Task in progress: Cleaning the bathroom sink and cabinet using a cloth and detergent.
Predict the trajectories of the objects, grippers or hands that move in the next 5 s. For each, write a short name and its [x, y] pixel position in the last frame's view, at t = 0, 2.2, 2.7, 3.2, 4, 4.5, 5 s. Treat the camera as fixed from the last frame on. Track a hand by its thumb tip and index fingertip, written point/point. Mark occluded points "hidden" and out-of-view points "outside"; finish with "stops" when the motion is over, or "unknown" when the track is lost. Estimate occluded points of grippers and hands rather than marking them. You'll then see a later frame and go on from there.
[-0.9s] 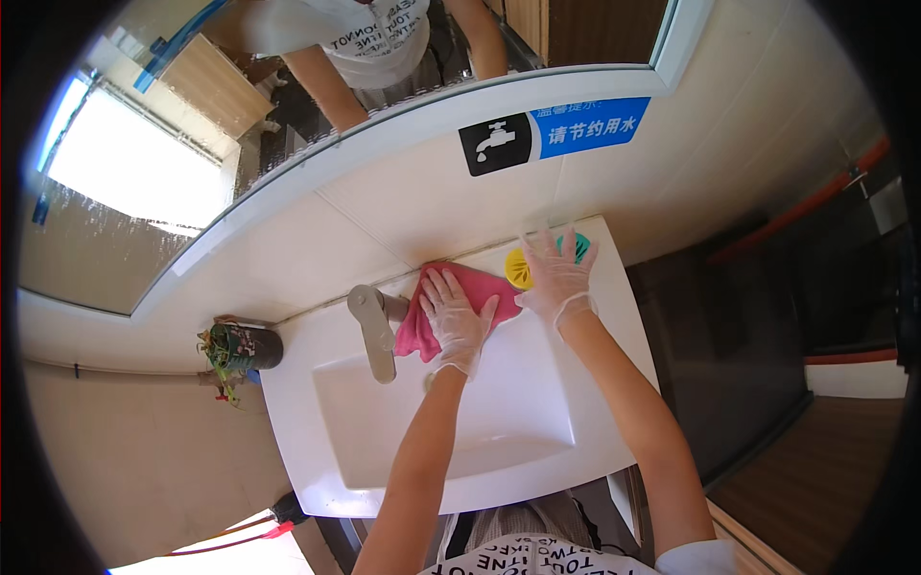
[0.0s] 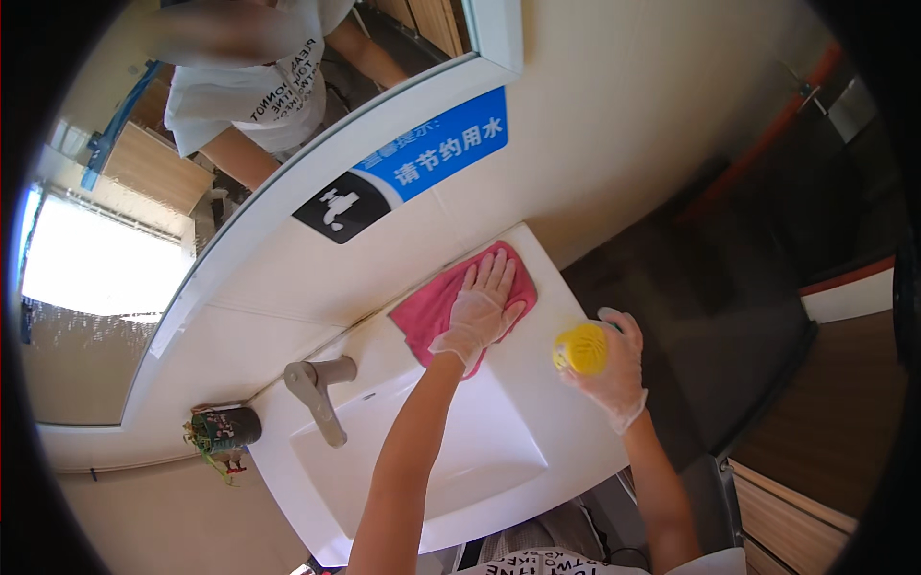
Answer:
pink cleaning cloth: [458, 305] [357, 543] [365, 538] [326, 541] [314, 423] [300, 494] [401, 502]
left hand: [519, 301]/[505, 259] [341, 539]/[320, 521] [354, 531]/[326, 519] [334, 499]/[293, 501] [365, 386]/[349, 363] [273, 466]/[266, 446] [391, 504]/[404, 488]
right hand: [564, 372]/[584, 330] [545, 458]/[555, 434] [564, 438]/[564, 419] [559, 475]/[566, 444] [540, 536]/[558, 503] [545, 538]/[567, 509] unknown

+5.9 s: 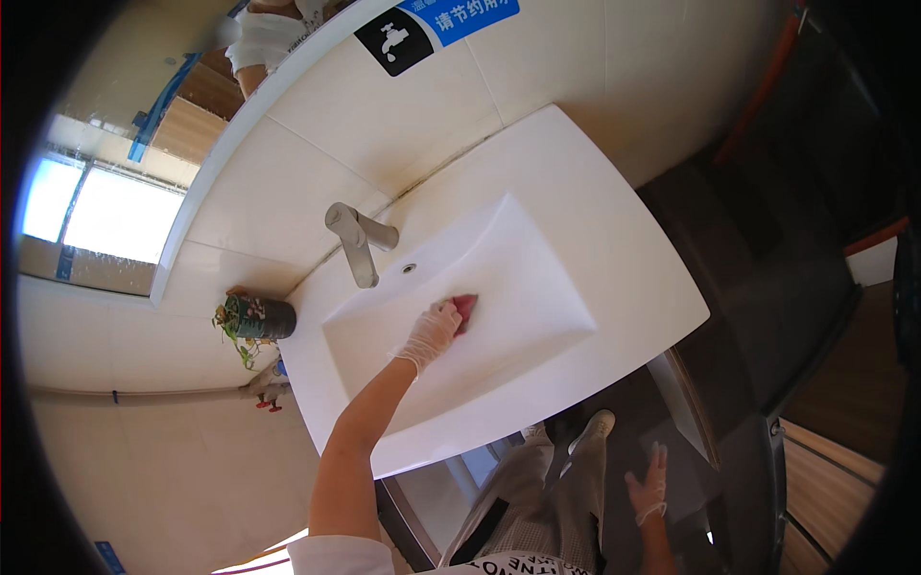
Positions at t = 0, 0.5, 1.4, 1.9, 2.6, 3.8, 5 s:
pink cleaning cloth: [460, 312] [449, 277] [480, 319] [460, 322] [426, 301] [456, 266] [489, 265]
left hand: [458, 329]/[458, 320] [448, 298]/[458, 272] [478, 322]/[482, 297] [375, 228]/[361, 188] [369, 261]/[371, 253] [450, 310]/[451, 303] [459, 334]/[477, 343]

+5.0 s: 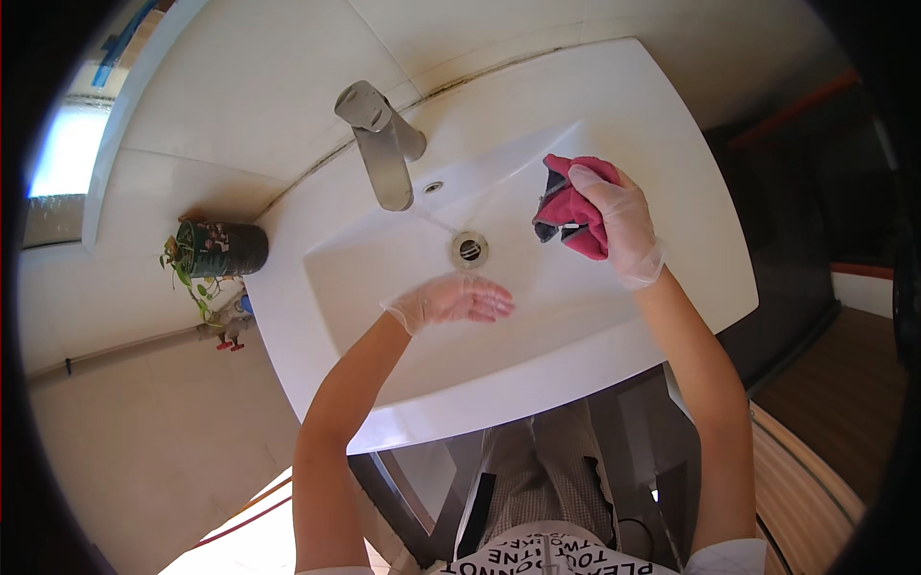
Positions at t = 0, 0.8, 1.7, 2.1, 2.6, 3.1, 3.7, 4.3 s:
pink cleaning cloth: [576, 206] [467, 216] [410, 251] [376, 329] [536, 300] [517, 322] [528, 216] [561, 218]
left hand: [484, 276]/[502, 288] [441, 201]/[454, 192] [404, 223]/[406, 215] [330, 263]/[334, 254] [396, 291]/[402, 286] [449, 319]/[454, 315] [464, 260]/[465, 241] [466, 218]/[483, 219]
right hand: [578, 169]/[565, 168] [475, 178]/[460, 192] [411, 211]/[412, 217] [365, 316]/[372, 318] [546, 302]/[551, 299] [532, 332]/[526, 338] [525, 208]/[513, 187] [558, 210]/[546, 185]

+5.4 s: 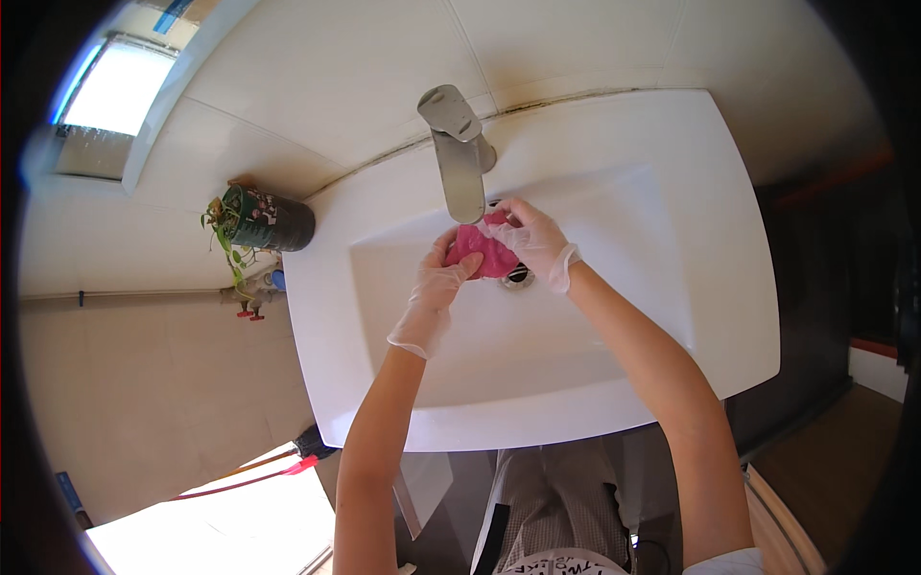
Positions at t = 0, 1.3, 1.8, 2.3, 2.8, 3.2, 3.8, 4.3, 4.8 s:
pink cleaning cloth: [485, 250] [473, 245] [455, 283] [489, 272] [495, 229] [473, 233] [610, 236] [593, 252] [471, 330]
left hand: [478, 250]/[469, 231] [450, 259]/[449, 229] [440, 293]/[448, 277] [476, 233]/[478, 225] [420, 165]/[409, 138] [471, 143]/[461, 94] [490, 311]/[506, 270] [507, 288]/[510, 261] [440, 293]/[474, 279]
right hand: [493, 224]/[489, 213] [499, 227]/[484, 217] [485, 242]/[453, 263] [488, 256]/[479, 263] [498, 210]/[489, 220] [474, 211]/[463, 221] [612, 218]/[597, 226] [602, 238]/[581, 239] [488, 322]/[455, 339]

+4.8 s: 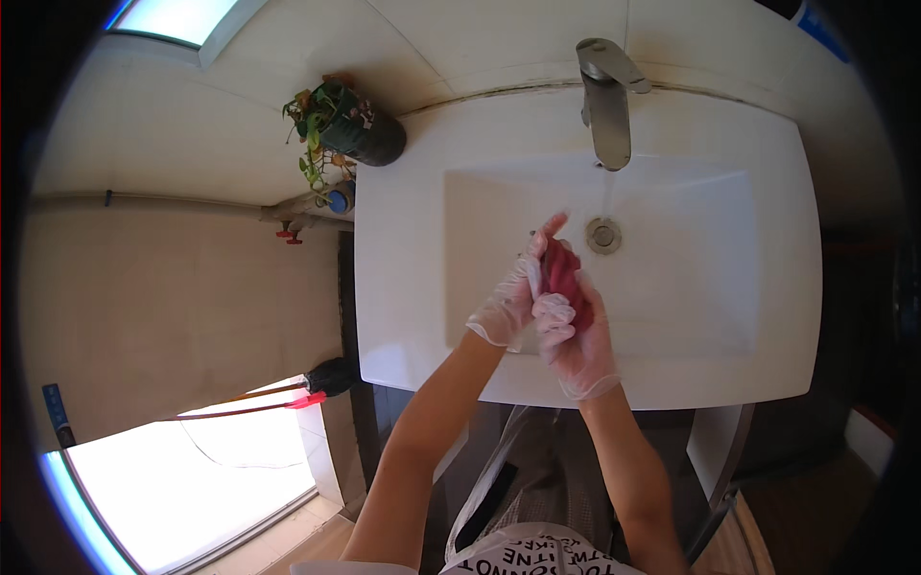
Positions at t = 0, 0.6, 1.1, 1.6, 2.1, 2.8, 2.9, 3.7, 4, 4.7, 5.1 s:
pink cleaning cloth: [563, 280] [523, 281] [571, 261] [695, 295] [649, 243] [603, 316] [601, 327] [615, 220] [607, 203] [592, 192] [580, 232]
left hand: [541, 236]/[568, 233] [535, 228]/[528, 228] [410, 324]/[401, 285] [591, 173]/[620, 180] [632, 196]/[639, 179] [607, 280]/[606, 300] [605, 293]/[603, 313] [604, 225]/[598, 177] [597, 233]/[597, 181] [554, 180]/[571, 151] [578, 195]/[583, 191]
right hand: [582, 275]/[550, 284] [533, 291]/[541, 253] [566, 271]/[583, 236] [704, 302]/[706, 273] [656, 243]/[649, 218] [607, 314]/[609, 310] [607, 330]/[610, 325] [618, 227]/[613, 210] [623, 199]/[617, 196] [599, 181]/[592, 180] [584, 242]/[576, 248]

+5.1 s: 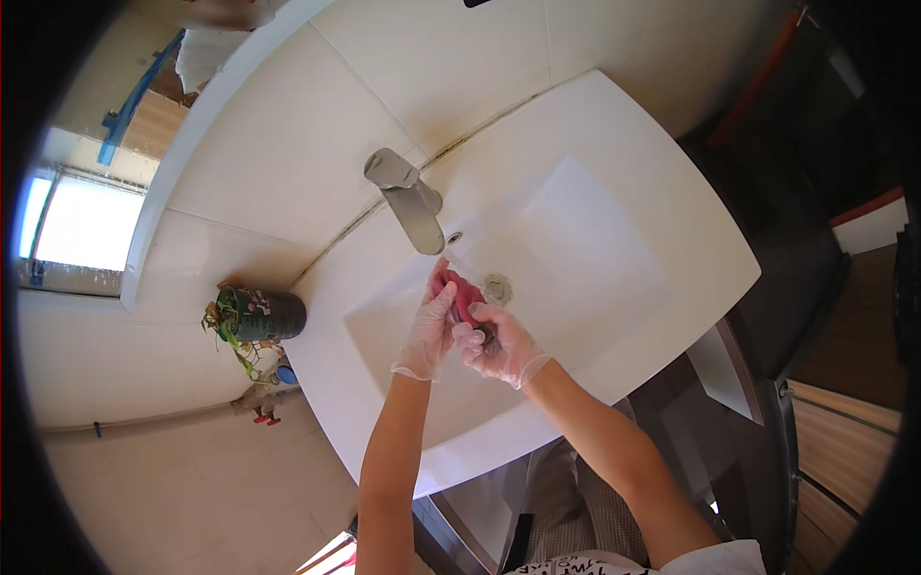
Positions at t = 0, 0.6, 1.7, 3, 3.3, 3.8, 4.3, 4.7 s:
pink cleaning cloth: [465, 302] [479, 328] [461, 335] [583, 301] [575, 312] [620, 318] [658, 321] [656, 326]
left hand: [444, 274]/[452, 265] [463, 282]/[469, 299] [466, 338]/[459, 337] [367, 298]/[372, 292] [391, 305]/[390, 295] [490, 277]/[472, 262] [475, 286]/[478, 277] [461, 282]/[462, 277]
right hand: [471, 309]/[467, 318] [471, 343]/[461, 290] [469, 327]/[470, 321] [578, 332]/[577, 326] [570, 346]/[567, 338] [610, 355]/[606, 343] [644, 357]/[647, 347] [640, 358]/[643, 348]

